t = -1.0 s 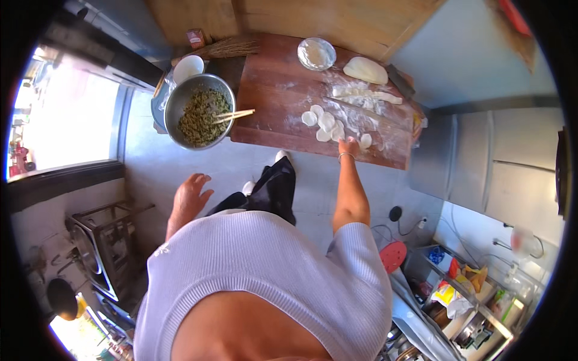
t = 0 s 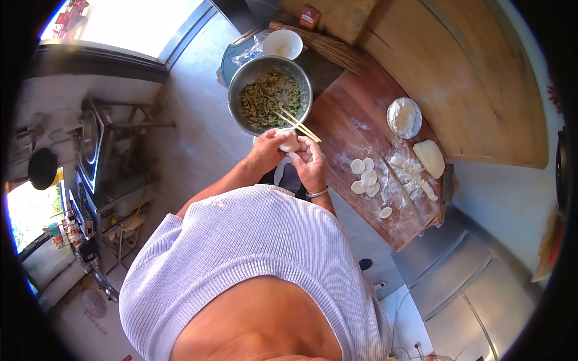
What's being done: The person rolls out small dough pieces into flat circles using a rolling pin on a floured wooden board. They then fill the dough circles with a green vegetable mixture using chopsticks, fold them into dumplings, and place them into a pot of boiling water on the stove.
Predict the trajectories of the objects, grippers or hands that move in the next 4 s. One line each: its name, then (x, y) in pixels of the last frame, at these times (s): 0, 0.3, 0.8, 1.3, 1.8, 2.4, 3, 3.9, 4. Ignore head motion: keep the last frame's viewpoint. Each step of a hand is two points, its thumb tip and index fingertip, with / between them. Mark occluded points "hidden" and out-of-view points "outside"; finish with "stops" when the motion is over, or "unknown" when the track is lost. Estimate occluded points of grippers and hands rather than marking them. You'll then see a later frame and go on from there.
round white dough wrapper: (287, 140) (235, 121) (225, 115) (235, 124) (230, 111) (230, 119) (248, 108) (236, 113) (234, 113)
pair of wooden chopsticks: (299, 125) (303, 128) (288, 122) (290, 117) (293, 118) (289, 115) (287, 118) (291, 114) (289, 113)
left hand: (287, 131)/(292, 132) (231, 113)/(235, 114) (224, 111)/(230, 108) (232, 117)/(241, 116) (227, 113)/(234, 103) (226, 121)/(233, 111) (246, 115)/(252, 101) (233, 118)/(240, 105) (231, 118)/(239, 104)
right hand: (289, 153)/(299, 137) (311, 132)/(315, 129) (285, 111)/(283, 115) (293, 107)/(286, 114) (305, 108)/(295, 114) (296, 105)/(288, 109) (301, 113)/(291, 117) (290, 105)/(289, 108) (288, 103)/(286, 108)

